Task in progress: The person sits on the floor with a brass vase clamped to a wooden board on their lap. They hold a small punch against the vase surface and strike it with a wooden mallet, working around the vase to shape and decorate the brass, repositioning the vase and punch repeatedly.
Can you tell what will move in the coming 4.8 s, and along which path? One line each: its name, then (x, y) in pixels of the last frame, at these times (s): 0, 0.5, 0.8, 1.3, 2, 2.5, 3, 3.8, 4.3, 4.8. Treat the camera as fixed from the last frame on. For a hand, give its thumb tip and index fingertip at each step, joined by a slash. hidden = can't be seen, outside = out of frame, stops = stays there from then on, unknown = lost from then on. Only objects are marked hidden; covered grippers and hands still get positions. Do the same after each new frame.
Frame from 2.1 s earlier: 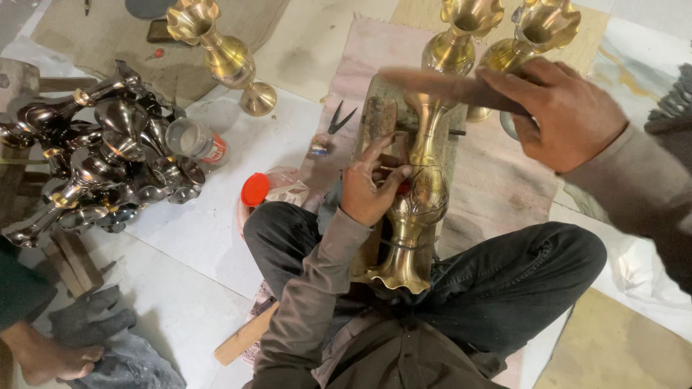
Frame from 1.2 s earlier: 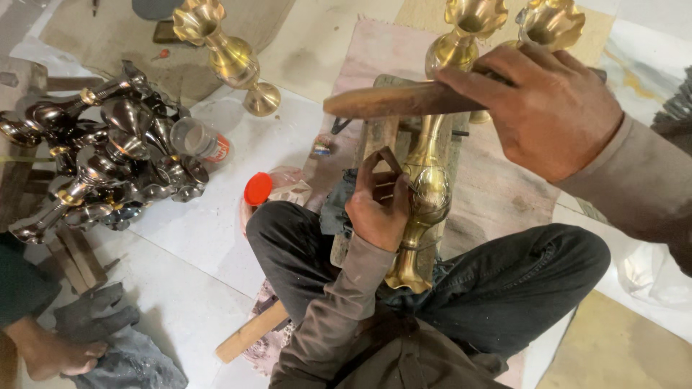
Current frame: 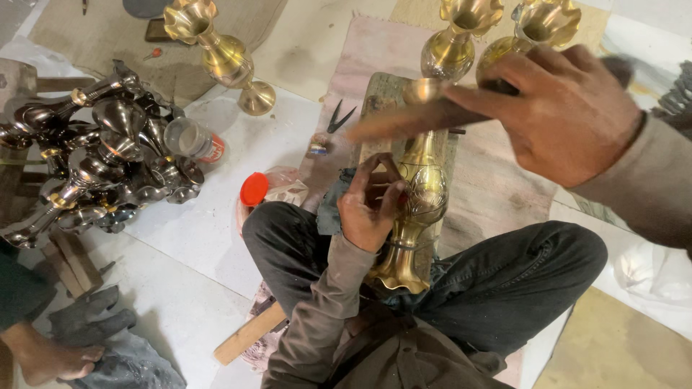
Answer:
wooden mallet stick: (487, 104) (461, 91) (485, 97) (490, 99) (499, 117) (472, 109) (477, 101) (513, 122) (531, 143) (529, 178)
small metal punch: (393, 170) (389, 165) (390, 166) (384, 173) (382, 175) (383, 172) (390, 163) (411, 155) (426, 158) (442, 170)
left hand: (399, 185)/(383, 154) (398, 180)/(380, 153) (400, 182)/(380, 153) (394, 187)/(369, 159) (392, 183)/(369, 156) (396, 186)/(370, 159) (399, 182)/(380, 151) (410, 179)/(400, 142) (422, 181)/(421, 138) (427, 189)/(447, 154)
right hand: (508, 106)/(461, 92) (491, 98)/(430, 73) (500, 97)/(438, 92) (471, 104)/(432, 90) (506, 119)/(463, 108) (496, 119)/(442, 95) (506, 109)/(450, 85) (562, 130)/(515, 104) (578, 165)/(542, 127) (564, 211)/(554, 168)

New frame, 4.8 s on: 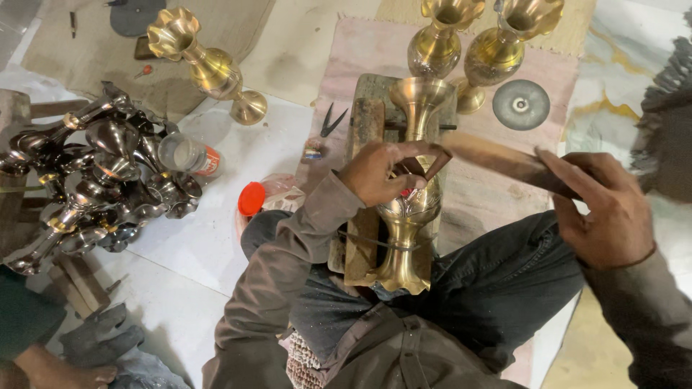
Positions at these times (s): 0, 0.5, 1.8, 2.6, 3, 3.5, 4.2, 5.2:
wooden mallet stick: (524, 169) (524, 193) (506, 156) (463, 88) (483, 85) (488, 127) (474, 115) (443, 112)
small metal punch: (436, 168) (443, 179) (402, 152) (397, 152) (393, 155) (384, 171) (384, 177) (385, 177)
left hand: (422, 187)/(440, 150) (423, 192)/(452, 162) (405, 172)/(395, 135) (402, 170)/(390, 138) (399, 174)/(383, 142) (394, 186)/(375, 158) (392, 187)/(370, 160) (394, 189)/(375, 162)
right hand: (562, 200)/(549, 158) (542, 224)/(544, 182) (532, 173)/(496, 140) (495, 106)/(452, 65) (508, 98)/(456, 77) (505, 136)/(462, 115) (499, 116)/(429, 113) (477, 120)/(420, 97)

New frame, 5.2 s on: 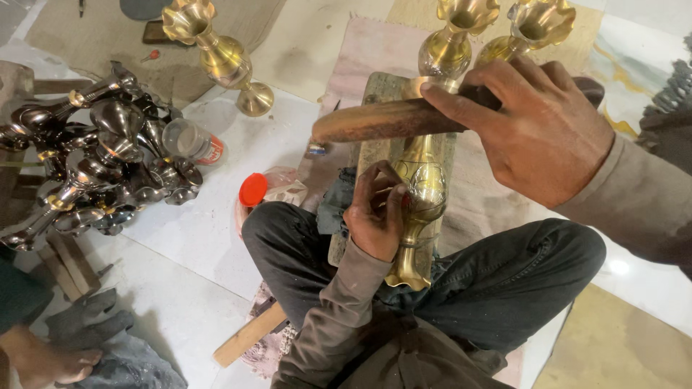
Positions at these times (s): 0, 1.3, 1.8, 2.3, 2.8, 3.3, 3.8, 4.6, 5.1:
wooden mallet stick: (454, 112) (464, 137) (494, 150) (489, 183) (477, 179) (458, 174) (466, 187) (464, 201) (446, 177)
small metal punch: (390, 175) (390, 184) (375, 184) (403, 165) (361, 127) (385, 123) (399, 123) (400, 111) (387, 124)
left hand: (398, 187)/(381, 160) (399, 198)/(378, 164) (378, 189)/(363, 169) (407, 184)/(399, 146) (376, 133)/(358, 109) (404, 132)/(388, 101) (408, 147)/(395, 114) (411, 131)/(410, 108) (404, 131)/(398, 106)
right hand: (487, 122)/(433, 96) (490, 143)/(434, 126) (526, 160)/(477, 133) (503, 211)/(503, 171) (444, 211)/(456, 191) (421, 200)/(428, 194) (447, 203)/(450, 191) (429, 215)/(434, 190) (411, 210)/(417, 189)

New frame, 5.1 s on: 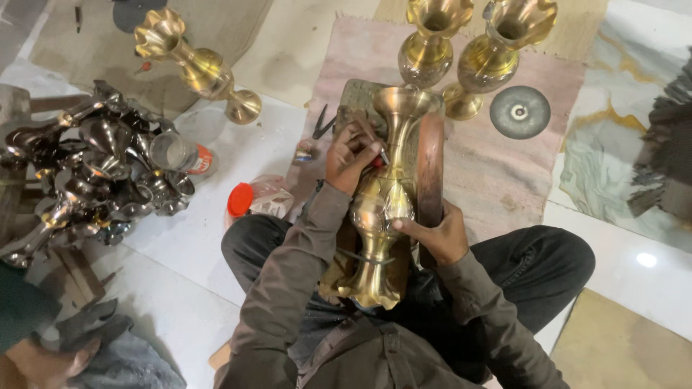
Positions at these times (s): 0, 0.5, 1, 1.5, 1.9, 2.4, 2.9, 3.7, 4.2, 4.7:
wooden mallet stick: (430, 184) (454, 210) (474, 221) (467, 239) (473, 234) (468, 241) (472, 238) (522, 204) (517, 218) (531, 216)
small metal punch: (368, 131) (364, 125) (388, 130) (429, 147) (435, 140) (441, 162) (442, 168) (446, 173) (450, 178) (453, 176)
left hand: (384, 138)/(379, 112) (372, 142)/(372, 116) (386, 157)/(394, 125) (417, 169)/(434, 142) (419, 164)/(438, 132) (422, 179)/(445, 150) (421, 183)/(453, 157) (425, 187)/(458, 168) (424, 190)/(463, 172) (429, 189)/(465, 169)
right hand: (394, 219)/(403, 196) (436, 229)/(440, 211) (462, 253)/(478, 218) (465, 267)/(478, 226) (471, 264)/(486, 225) (467, 269)/(474, 227) (478, 268)/(478, 225) (505, 240)/(526, 205) (500, 246)/(519, 206) (512, 245)/(539, 209)

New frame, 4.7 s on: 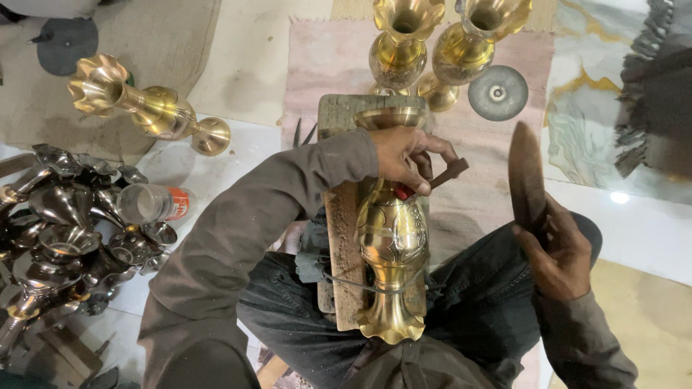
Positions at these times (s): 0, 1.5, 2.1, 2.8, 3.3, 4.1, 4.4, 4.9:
wooden mallet stick: (530, 200) (526, 204) (571, 177) (566, 208) (559, 206) (591, 186) (577, 196) (548, 196)
small metal punch: (448, 175) (452, 181) (454, 182) (459, 187) (461, 190) (448, 190) stops
left hand: (426, 193)/(458, 166) (426, 198)/(461, 174) (428, 198)/(469, 168) (429, 202)/(471, 178) (432, 207)/(476, 186) (421, 206)/(463, 186) (420, 205)/(459, 188) (421, 206)/(457, 189)
right hand: (517, 233)/(537, 191) (526, 230)/(543, 186) (540, 225)/(560, 201) (558, 233)/(568, 189) (569, 231)/(582, 191) (568, 233)/(594, 182) (563, 227)/(570, 181) (568, 227)/(564, 180)

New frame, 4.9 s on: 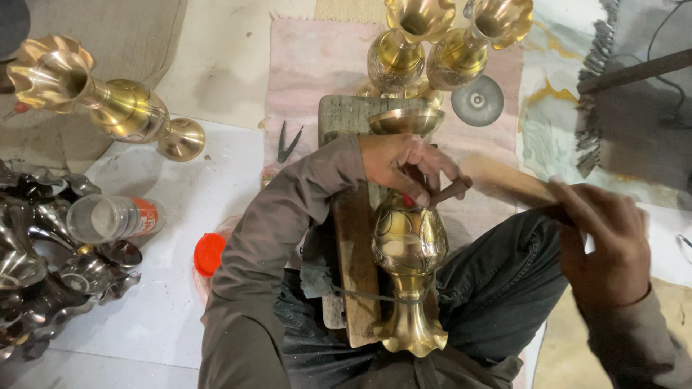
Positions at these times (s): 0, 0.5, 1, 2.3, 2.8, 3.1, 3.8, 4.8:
wooden mallet stick: (546, 197) (546, 197) (547, 198) (548, 201) (551, 196) (567, 198) (529, 203) (489, 208)
small metal punch: (449, 192) (443, 195) (437, 197) (428, 202) (431, 202) (433, 199) (455, 163) (429, 175)
left hand: (427, 210)/(462, 192) (420, 211)/(453, 198) (415, 212)/(452, 197) (408, 212)/(422, 205) (409, 212)/(429, 204) (407, 210)/(426, 202) (438, 186)/(468, 156) (415, 197)/(442, 172)
right hand: (564, 225)/(564, 181) (568, 223)/(572, 183) (574, 218)/(571, 187) (571, 217)/(565, 185) (587, 210)/(568, 181) (563, 204)/(579, 167) (518, 242)/(530, 211) (509, 226)/(495, 189)

